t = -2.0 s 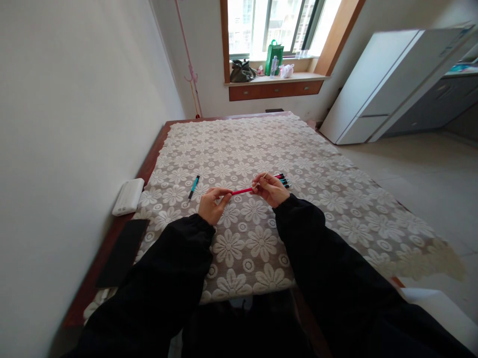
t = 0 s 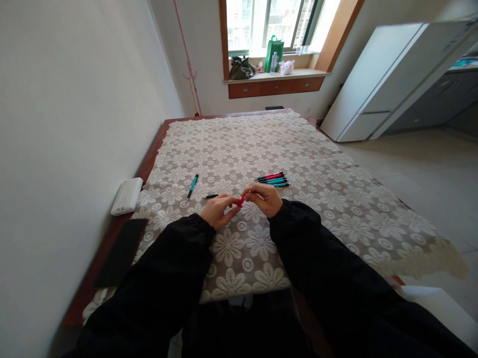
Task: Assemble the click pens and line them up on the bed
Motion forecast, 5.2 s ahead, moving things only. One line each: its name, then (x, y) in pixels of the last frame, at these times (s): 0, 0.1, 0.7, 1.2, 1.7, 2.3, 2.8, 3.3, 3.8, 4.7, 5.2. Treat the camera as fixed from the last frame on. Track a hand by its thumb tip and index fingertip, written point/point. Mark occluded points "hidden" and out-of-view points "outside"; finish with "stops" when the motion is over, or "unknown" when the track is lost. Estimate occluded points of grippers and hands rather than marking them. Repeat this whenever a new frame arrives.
red click pen: (241, 201) (241, 201) (241, 202) (238, 198) (230, 194) (222, 188) (224, 189) (226, 191) (227, 191) (226, 192) (231, 194)
left hand: (239, 209)/(243, 204) (239, 208)/(243, 204) (238, 208)/(244, 205) (236, 206)/(239, 201) (230, 198)/(233, 195) (221, 192)/(224, 188) (223, 193)/(227, 189) (224, 195)/(230, 191) (225, 196)/(231, 192) (226, 196)/(231, 192) (232, 198)/(235, 195)
right hand: (244, 195)/(242, 198) (245, 195)/(242, 198) (246, 192)/(244, 197) (246, 191)/(246, 193) (238, 199)/(237, 189) (235, 207)/(230, 205) (243, 193)/(240, 194) (248, 186)/(248, 184) (247, 188)/(247, 187) (248, 189)/(247, 188) (243, 194)/(242, 193)

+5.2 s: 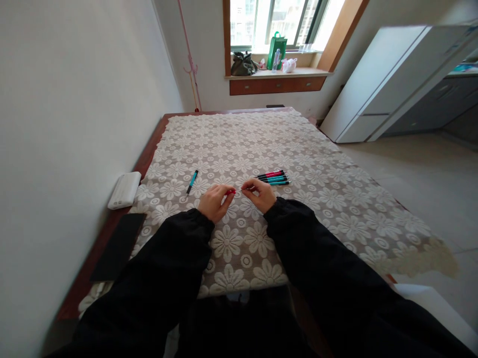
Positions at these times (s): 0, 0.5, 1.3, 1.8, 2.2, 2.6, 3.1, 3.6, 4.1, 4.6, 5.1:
red click pen: (231, 191) (234, 194) (218, 187) (217, 187) (222, 190) (225, 191) (226, 194) stops
black pen grip section: (208, 193) (208, 193) hidden hidden (243, 180) (244, 184) (240, 187) (238, 188) (236, 189) (235, 191) (233, 193)
left hand: (232, 195)/(235, 192) (233, 200)/(239, 195) (222, 189)/(221, 186) (221, 189)/(220, 187) (225, 191)/(225, 191) (228, 194)/(228, 193) (229, 194)/(229, 194) (229, 195)/(229, 194) (227, 200)/(232, 187) stops
right hand: (243, 191)/(243, 190) (239, 197)/(239, 188) (237, 196)/(233, 190) (222, 190)/(221, 191) (244, 181)/(245, 179) (242, 186)/(245, 181) (237, 191)/(239, 186) (236, 192)/(238, 187) (234, 193)/(236, 188) (231, 196)/(234, 191) (230, 198)/(233, 193)

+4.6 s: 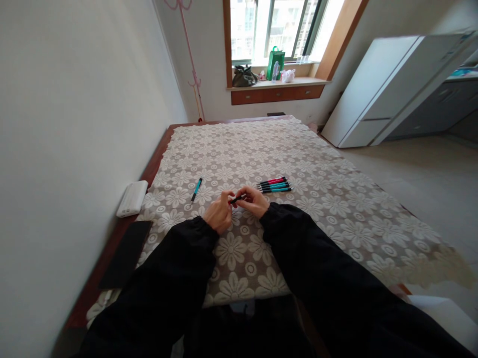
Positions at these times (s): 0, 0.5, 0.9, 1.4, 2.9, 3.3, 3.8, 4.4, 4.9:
left hand: (230, 207)/(236, 196) (232, 207)/(235, 197) (234, 208)/(238, 199) (233, 204)/(236, 201) (231, 200)/(234, 202) (234, 202)/(235, 201) (232, 200)/(234, 200) stops
right hand: (235, 203)/(237, 198) (233, 205)/(236, 200) (234, 199)/(243, 210) (238, 198)/(239, 198) (238, 198)/(240, 198) (237, 199)/(241, 202) (237, 201)/(244, 204) (239, 197)/(246, 204) (242, 195)/(253, 204)

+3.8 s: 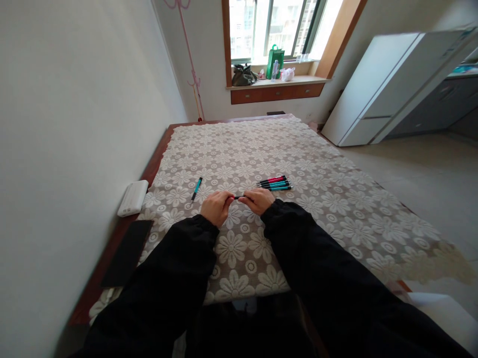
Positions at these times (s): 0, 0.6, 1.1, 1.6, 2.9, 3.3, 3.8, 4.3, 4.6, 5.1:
red click pen: (232, 199) (231, 198) (230, 197) (231, 195) (275, 176) stops
black pen grip section: (238, 197) (238, 197) (238, 196) (223, 191) hidden hidden hidden hidden hidden hidden
teal click pen: (197, 188) (197, 188) (197, 188) hidden (200, 182) (201, 186) (225, 183) (230, 190) (242, 195) (242, 193)
left hand: (232, 198)/(234, 198) (233, 198)/(234, 197) (232, 196)/(232, 197) (230, 196)/(229, 192) (202, 195)/(205, 185) (199, 193)/(201, 182) (226, 191)/(220, 179) (235, 196)/(230, 189) (237, 202)/(241, 197) (228, 194)/(228, 188)
right hand: (237, 199)/(244, 203) (239, 195)/(246, 203) (242, 194)/(253, 202) (237, 200)/(235, 191) (278, 175)/(272, 174) (281, 174)/(273, 174) (265, 174)/(260, 174) (240, 205)/(240, 204) (245, 193)/(245, 192) (248, 191)/(256, 199)

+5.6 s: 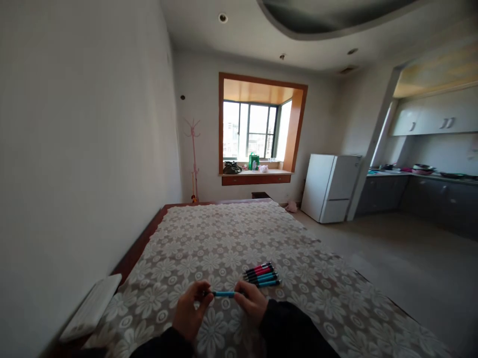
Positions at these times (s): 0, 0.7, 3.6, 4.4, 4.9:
teal click pen: (224, 293) (228, 294) (225, 306) (236, 297) (239, 299)
left hand: (212, 294)/(210, 288) (214, 297)/(215, 297) unknown
right hand: (232, 295)/(238, 301) (236, 289)/(240, 298) (232, 310)/(227, 306) (239, 303)/(234, 297) (236, 302)/(234, 300)

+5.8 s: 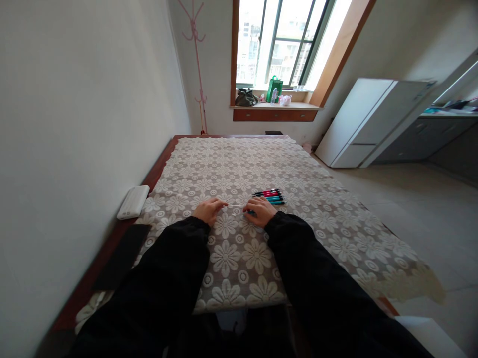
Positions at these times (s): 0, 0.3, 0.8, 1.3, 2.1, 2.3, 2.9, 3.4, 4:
teal click pen: (250, 212) (248, 210) (247, 210) (247, 210) (245, 210) (245, 211) (242, 214) stops
left hand: (221, 207)/(228, 206) (227, 209)/(233, 207) (222, 210)/(228, 205) (227, 212)/(227, 211) (225, 213)/(226, 211) (230, 216)/(233, 213) (230, 217)/(229, 215) (224, 213)/(226, 210) (226, 214)/(226, 214)
right hand: (245, 213)/(244, 213) (243, 208)/(243, 206) (249, 205)/(247, 207) (248, 206)/(247, 207) (245, 211)/(243, 210) (243, 212)/(241, 211) stops

